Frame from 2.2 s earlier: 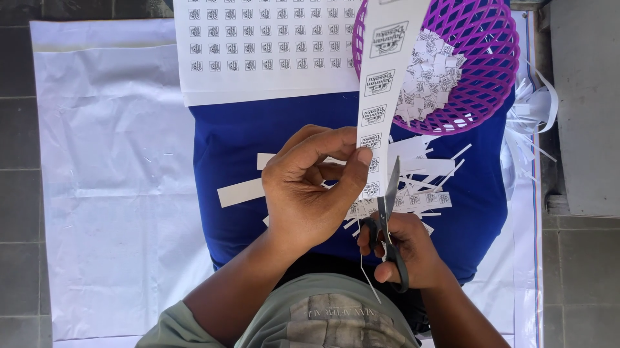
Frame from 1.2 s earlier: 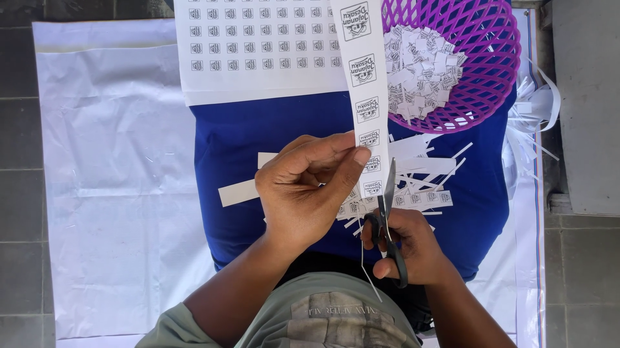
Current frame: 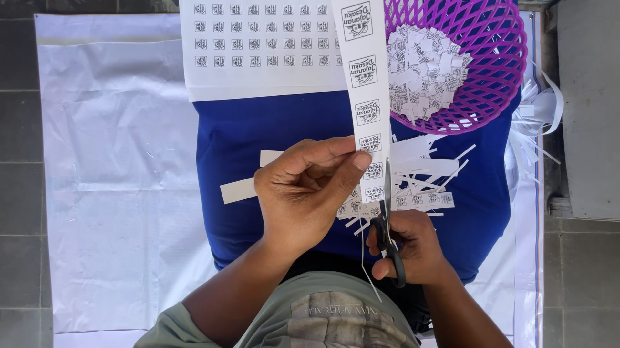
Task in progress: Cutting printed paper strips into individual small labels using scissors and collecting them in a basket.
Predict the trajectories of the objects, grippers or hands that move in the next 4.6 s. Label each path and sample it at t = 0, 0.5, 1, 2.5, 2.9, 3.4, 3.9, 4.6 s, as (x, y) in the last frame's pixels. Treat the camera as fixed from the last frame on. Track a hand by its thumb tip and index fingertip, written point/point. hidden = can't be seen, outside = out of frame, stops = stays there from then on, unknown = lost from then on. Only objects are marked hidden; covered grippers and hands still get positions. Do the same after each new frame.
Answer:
printed paper label strip: (367, 110) (368, 114) (371, 125) (374, 149) (376, 158) (380, 170) (375, 170) (384, 184)
left hand: (360, 167)/(354, 147) (359, 170)/(353, 150) (367, 177)/(360, 160) (373, 174)/(367, 183) (373, 181)/(373, 181) (378, 191)/(377, 195) (372, 166)/(370, 166) (381, 177)/(380, 182)
right hand: (372, 280)/(377, 251) (371, 279)/(379, 254) (378, 279)/(381, 252) (385, 277)/(385, 253) (383, 276)/(383, 255) (387, 274)/(377, 236) (378, 278)/(384, 261) (385, 279)/(382, 250)

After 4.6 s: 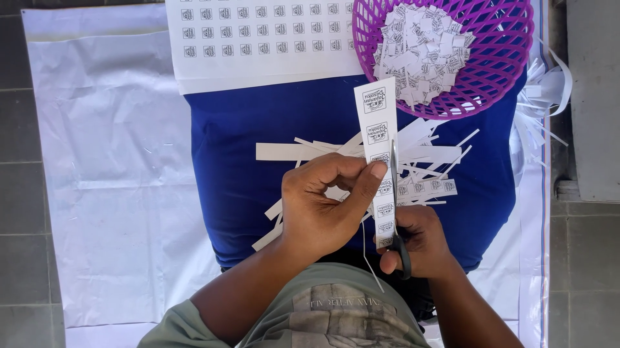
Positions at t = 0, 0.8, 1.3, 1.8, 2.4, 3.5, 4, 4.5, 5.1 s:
black-handled scissors: (396, 211) (397, 210) (401, 208) (399, 206) (388, 195) (447, 133) (485, 135) (472, 154) (384, 191)
printed paper label strip: (381, 176) (384, 180) (388, 188) (387, 187) (373, 189) (332, 169) (335, 159) (351, 165) (295, 153)
left hand: (377, 169)/(376, 174) (381, 180)/(378, 185) (385, 187)/(382, 195) (384, 191)/(380, 198) (374, 187)/(372, 192) (314, 178)/(324, 177) (291, 177)/(292, 155) (367, 182)/(376, 175) (344, 157)/(357, 155)
right hand: (384, 271)/(381, 242) (389, 271)/(380, 234) (394, 272)/(382, 231) (391, 268)/(380, 230) (382, 244)/(377, 224) (398, 170)/(397, 168) (420, 139)/(428, 143) (389, 158)/(399, 164) (356, 244)/(367, 224)

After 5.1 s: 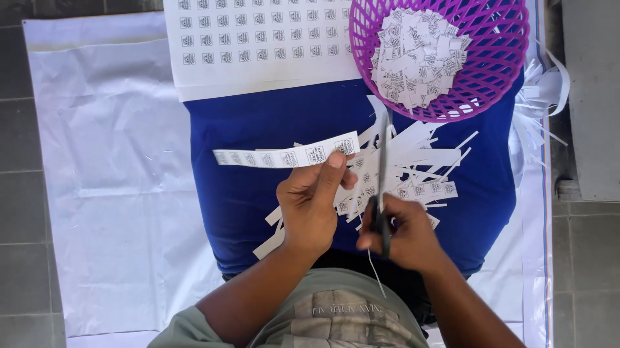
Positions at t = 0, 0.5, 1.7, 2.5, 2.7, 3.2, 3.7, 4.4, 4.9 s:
black-handled scissors: (381, 193) (380, 209) (386, 210) (386, 218) (387, 218) (388, 218) (386, 222) (391, 222) (391, 222)
printed paper label strip: (291, 158) (299, 155) (295, 106) (335, 105) (335, 102) (340, 102) (337, 107) (348, 117) (349, 123)
left hand: (339, 161)/(352, 158) (351, 158)/(363, 154) (349, 156)/(359, 164) (360, 177)/(356, 177) (363, 179)/(359, 179) (367, 184)/(360, 187) (360, 170)/(347, 183) (373, 188)/(367, 191) (362, 167)/(352, 172)
right hand: (354, 247)/(366, 227) (377, 275)/(373, 249) (392, 268)/(381, 248) (401, 281)/(385, 255) (402, 283)/(387, 257) (395, 287)/(390, 261) (391, 291)/(390, 263) (395, 291)/(395, 264) (396, 292)/(395, 266)

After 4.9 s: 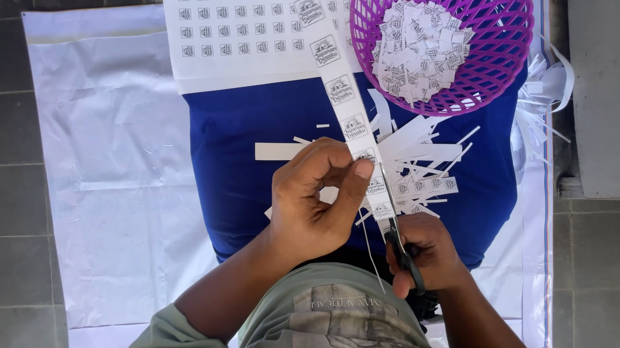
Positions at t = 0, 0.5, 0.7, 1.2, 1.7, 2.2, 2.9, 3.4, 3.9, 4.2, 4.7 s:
black-handled scissors: (393, 222) (396, 223) (401, 225) (396, 223) (401, 224) (407, 224) (400, 222) (403, 220) (399, 220) (402, 219) (406, 217)
printed paper label strip: (353, 122) (365, 128) (377, 138) (366, 144) (377, 162) (388, 179) (383, 182) (387, 189) (383, 190) (387, 197) (393, 207)
left hand: (365, 167)/(355, 173) (377, 181)/(367, 187) (383, 191)/(370, 195) (368, 166)/(361, 173) (378, 178)/(371, 185) (388, 193)/(379, 199) (378, 172)/(368, 179) (383, 181)/(371, 190) (373, 168)/(365, 169) (381, 177)/(371, 187) (387, 192)/(377, 199)
right hand: (398, 295)/(396, 267) (395, 294)/(397, 265) (405, 294)/(395, 262) (394, 292)/(396, 263) (398, 290)/(394, 259) (406, 289)/(395, 256) (403, 287)/(396, 258) (400, 284)/(390, 251) (393, 281)/(405, 255) (400, 282)/(399, 252) (402, 283)/(390, 246)

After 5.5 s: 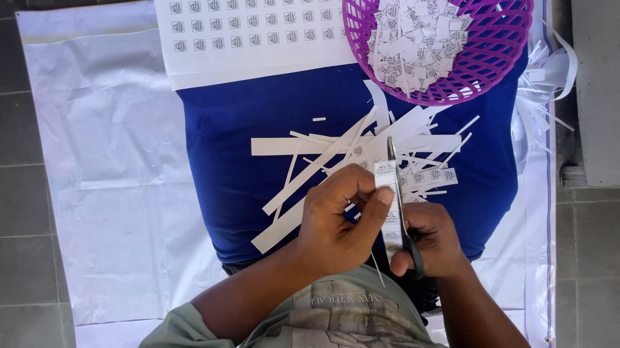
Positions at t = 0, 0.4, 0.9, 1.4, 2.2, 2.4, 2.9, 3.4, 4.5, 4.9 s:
black-handled scissors: (402, 209) (390, 199) (394, 196) (431, 177) (447, 167) (450, 163) (454, 168) (451, 173) (447, 183) (450, 181)
printed paper label strip: (389, 211) (340, 174) (324, 154) (361, 128) (395, 115) (410, 110) (394, 116) (401, 123) (391, 122) (416, 125)
left hand: (389, 190)/(380, 207) (350, 148)/(345, 158) (342, 140)/(345, 138) (386, 121)/(386, 117) (410, 114)/(411, 109) (405, 115)/(405, 114) (404, 113)/(405, 113) (413, 123)/(417, 118) (391, 128)/(394, 104) (408, 133)/(401, 93)
right hand: (399, 270)/(397, 247) (384, 250)/(394, 238) (396, 251)/(406, 230) (429, 230)/(446, 218) (448, 222)/(457, 212) (452, 220)/(463, 210) (452, 219)/(471, 212) (454, 235)/(464, 218) (454, 246)/(463, 229) (457, 246)/(473, 230)

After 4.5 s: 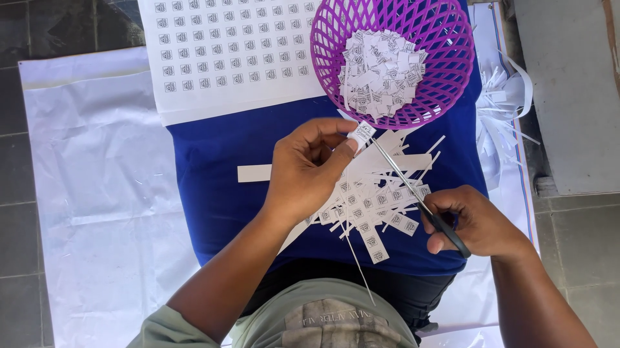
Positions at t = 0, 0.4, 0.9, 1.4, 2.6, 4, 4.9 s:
black-handled scissors: (415, 193) (417, 191) (423, 190) (423, 183) (421, 188) (420, 193) (430, 179)
printed paper label strip: (353, 143) (373, 144) (381, 139) (380, 133) (368, 149) (343, 165) (349, 162)
left hand: (353, 148)/(353, 127) (368, 151)/(357, 118) (375, 147)/(364, 114) (375, 140)/(366, 111) (370, 153)/(371, 156) (357, 146)/(361, 138) (362, 145)/(363, 138)
right hand: (428, 252)/(437, 235) (431, 251)/(446, 236) (444, 248)/(453, 234) (439, 239)/(453, 227) (435, 243)/(445, 230) (428, 245)/(446, 234) (435, 225)/(463, 217)

